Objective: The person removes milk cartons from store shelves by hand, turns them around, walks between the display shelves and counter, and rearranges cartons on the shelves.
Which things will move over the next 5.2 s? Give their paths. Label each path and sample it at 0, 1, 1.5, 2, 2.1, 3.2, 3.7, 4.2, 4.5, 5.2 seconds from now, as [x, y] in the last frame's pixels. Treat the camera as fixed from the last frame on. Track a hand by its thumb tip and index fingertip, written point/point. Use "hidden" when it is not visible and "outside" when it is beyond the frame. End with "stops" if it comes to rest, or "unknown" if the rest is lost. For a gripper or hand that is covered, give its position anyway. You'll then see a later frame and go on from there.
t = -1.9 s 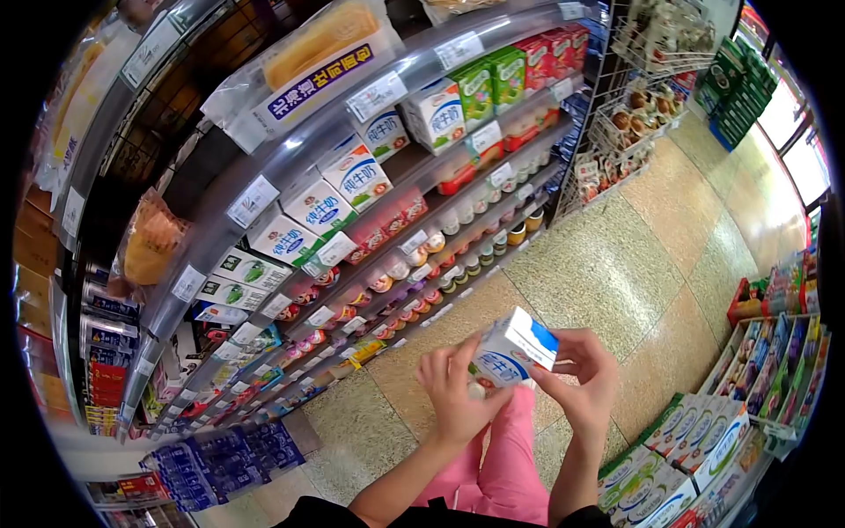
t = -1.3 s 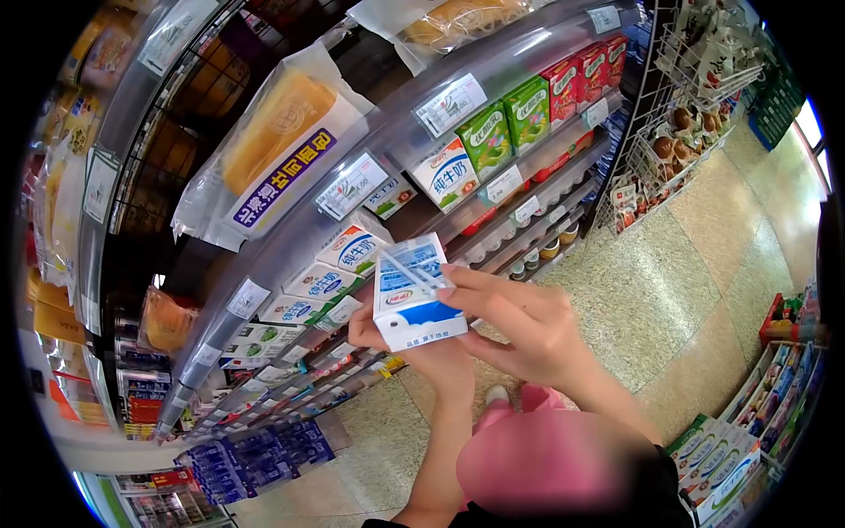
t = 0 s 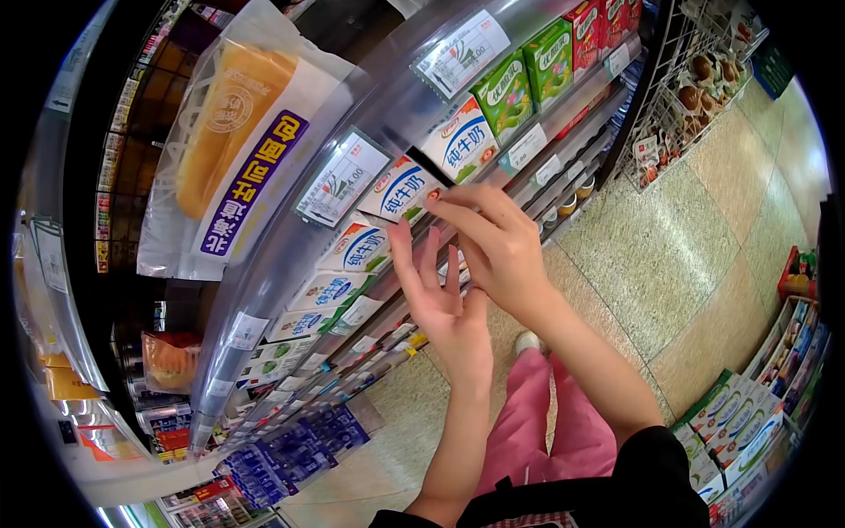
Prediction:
white and blue milk carton: [401, 193] [392, 182] stops
white and blue milk carton: hidden hidden hidden hidden hidden hidden outside outside [699, 523] [608, 504]
left hand: [482, 281]/[392, 224] [456, 318]/[390, 271] [440, 318]/[384, 271] [441, 324]/[388, 271] [468, 327]/[423, 272] [687, 514]/[695, 506] outside outside outside/[685, 526] [583, 501]/[587, 493]
right hand: [456, 237]/[435, 202] [416, 243]/[408, 212] [415, 243]/[404, 200] [425, 253]/[411, 215] [469, 291]/[459, 253] outside/[696, 525] [684, 527]/outside outside [690, 525]/outside [596, 502]/[653, 480]

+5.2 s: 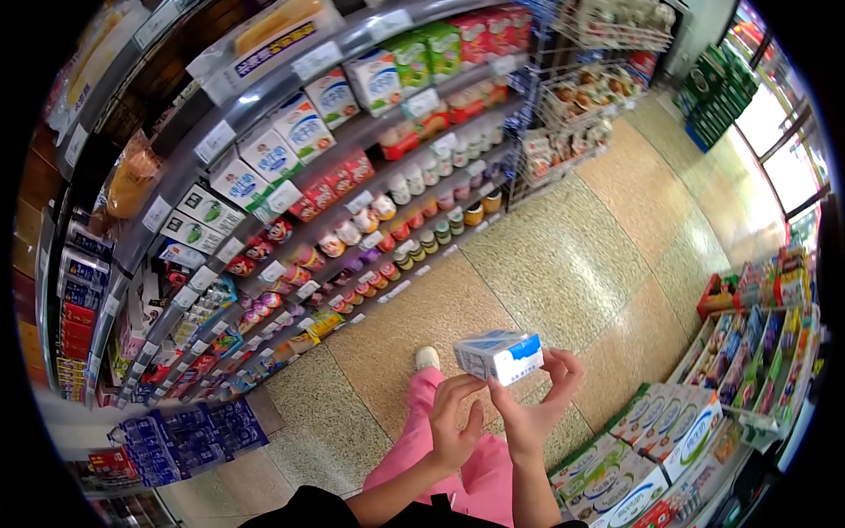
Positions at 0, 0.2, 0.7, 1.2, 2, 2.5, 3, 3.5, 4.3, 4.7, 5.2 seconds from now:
white and blue milk carton: [499, 356] [405, 245] [340, 106] [342, 84] [346, 76] [343, 77] [359, 78] stops
green yogurt drink carton: [411, 61] [411, 61] [411, 61] [411, 61] [411, 61] [411, 61] [411, 61] [411, 61] [416, 68] [409, 72] [427, 72]
left hand: [480, 403]/[479, 383] [420, 321]/[411, 289] [365, 183]/[353, 149] [356, 156]/[343, 133] [347, 131]/[337, 117] [352, 131]/[340, 114] [384, 136]/[375, 107] [431, 77]/[422, 47] [428, 73]/[421, 50] [416, 73]/[405, 46] [441, 74]/[420, 46]
right hand: [491, 383]/[552, 350] [408, 295]/[474, 253] [342, 157]/[389, 118] [330, 118]/[358, 85] [334, 112]/[343, 82] [342, 118]/[343, 82] [409, 122]/[417, 85] [474, 109]/[483, 80] [459, 91]/[463, 63] [466, 95]/[468, 67] [444, 91]/[470, 50]

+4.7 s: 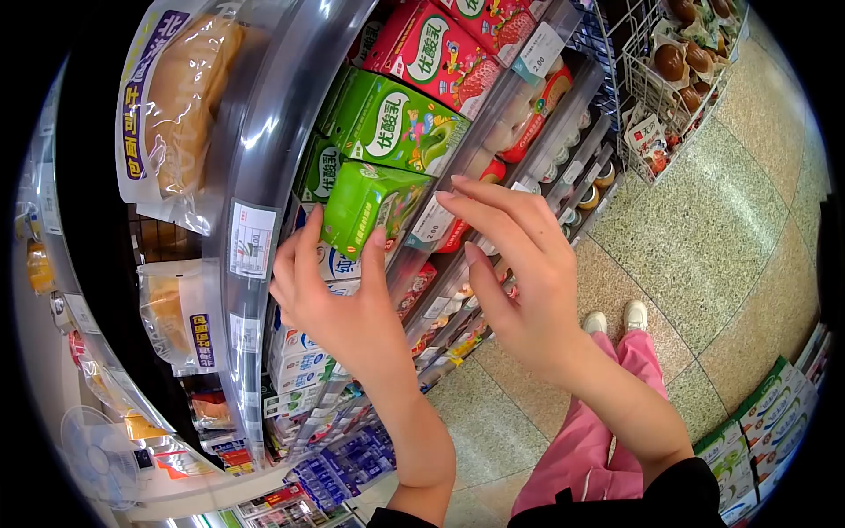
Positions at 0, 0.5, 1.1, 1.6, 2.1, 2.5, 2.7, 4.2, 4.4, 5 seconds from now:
green yogurt drink carton: [372, 209] [382, 244] [486, 263] [506, 308] hidden hidden outside hidden hidden hidden
green yogurt drink carton: [321, 170] [321, 170] [321, 170] [321, 170] hidden hidden hidden [363, 173] [359, 185] [371, 202]
left hand: [371, 239]/[317, 212] [397, 272]/[319, 251] [444, 353]/[337, 266] [467, 388]/[352, 263] [286, 329]/[210, 202] [272, 84]/[169, 38] [306, 75]/[198, 37] [380, 287]/[329, 257] [373, 286]/[317, 254] [390, 265]/[328, 226]
right hand: [480, 249]/[450, 198] [426, 294]/[412, 201] [438, 333]/[518, 209] [499, 374]/[535, 249] unknown

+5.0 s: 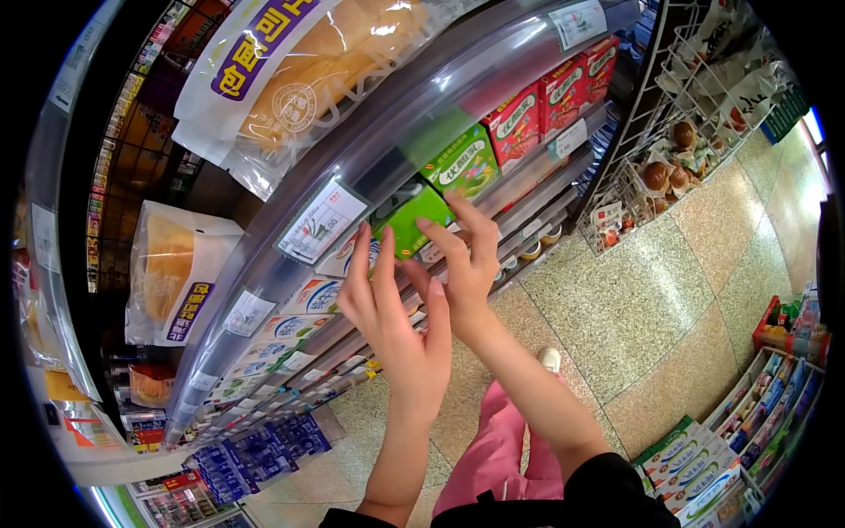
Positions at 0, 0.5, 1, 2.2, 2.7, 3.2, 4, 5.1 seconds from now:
green yogurt drink carton: [413, 218] [417, 223] [491, 259] outside outside outside stops
left hand: [433, 280]/[388, 230] [428, 312]/[373, 268] [474, 397]/[403, 338] [309, 136]/[301, 39] [381, 135]/[334, 14] [498, 307]/[473, 243] [398, 298]/[362, 239] [391, 295]/[361, 230]
right hand: [403, 254]/[421, 215] [401, 257]/[451, 231] [451, 341]/[680, 279] unknown

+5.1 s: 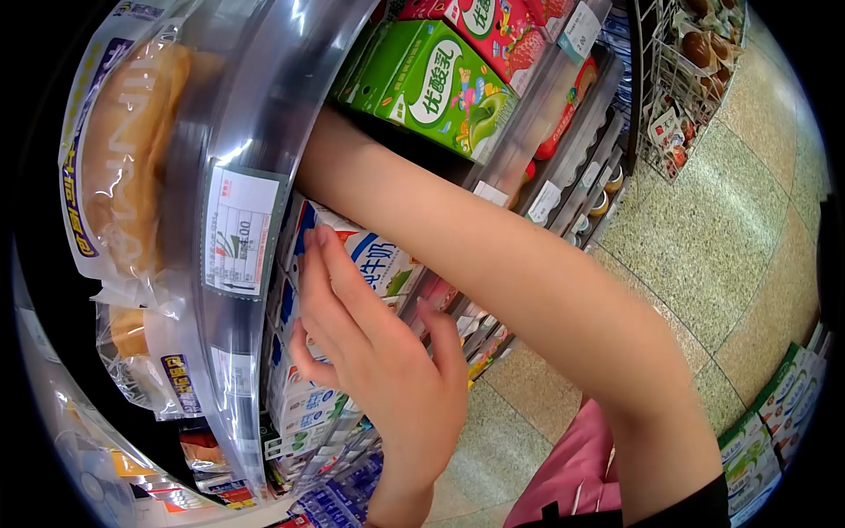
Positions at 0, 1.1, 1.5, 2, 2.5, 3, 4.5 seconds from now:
green yogurt drink carton: hidden hidden hidden hidden hidden [360, 135] [387, 174]
left hand: [414, 308]/[326, 231] [312, 202]/[306, 199] [309, 202]/[293, 190] [305, 206]/[315, 211] [307, 210]/[314, 219] [409, 279]/[318, 224] [466, 237]/[345, 168]
right hand: [240, 137]/[235, 129] [314, 175]/[317, 182] [316, 189]/[321, 190] [242, 151]/[247, 154] [250, 175]/[254, 172] [343, 215]/[336, 196] [482, 260]/[459, 182]

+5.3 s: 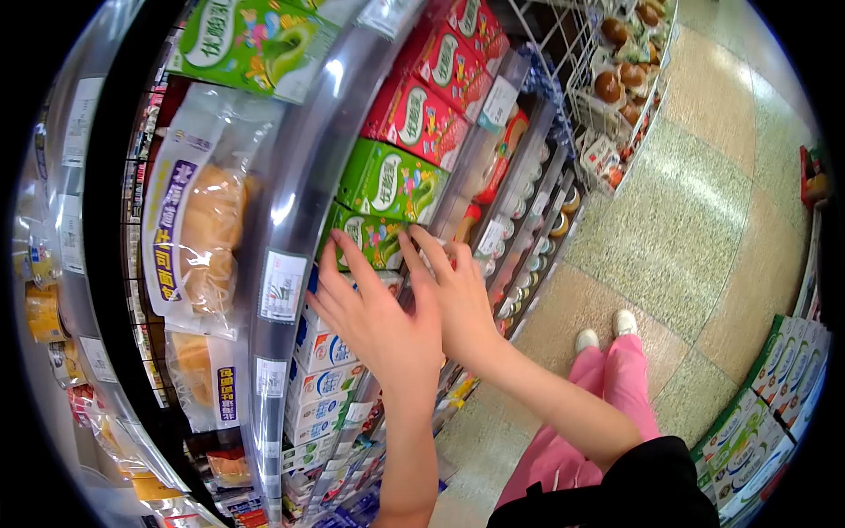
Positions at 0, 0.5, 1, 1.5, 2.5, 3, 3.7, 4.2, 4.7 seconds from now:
green yogurt drink carton: [317, 7] [317, 7] outside outside [592, 279] [656, 259] [664, 251] [662, 266] [664, 271]
green yogurt drink carton: [253, 48] [253, 48] [244, 36] [261, 28] [423, 290] [390, 265] [380, 250] [379, 236] [384, 229]
green yogurt drink carton: [366, 239] [351, 250] [351, 250] [351, 250] [351, 250] [351, 250] hidden hidden hidden
left hand: [413, 269]/[338, 230] [363, 302]/[217, 219] [203, 58]/[152, 65] [218, 33]/[168, 39] [419, 359]/[340, 327] [391, 308]/[324, 288] [378, 294]/[317, 272] [380, 279]/[325, 261] [425, 270]/[336, 251]
right hand: [418, 294]/[407, 240] [306, 76]/[240, 29] outside outside [688, 318]/[585, 299] [729, 299]/[680, 273] [740, 284]/[698, 249] [731, 300]/[692, 274] [727, 308]/[687, 282]

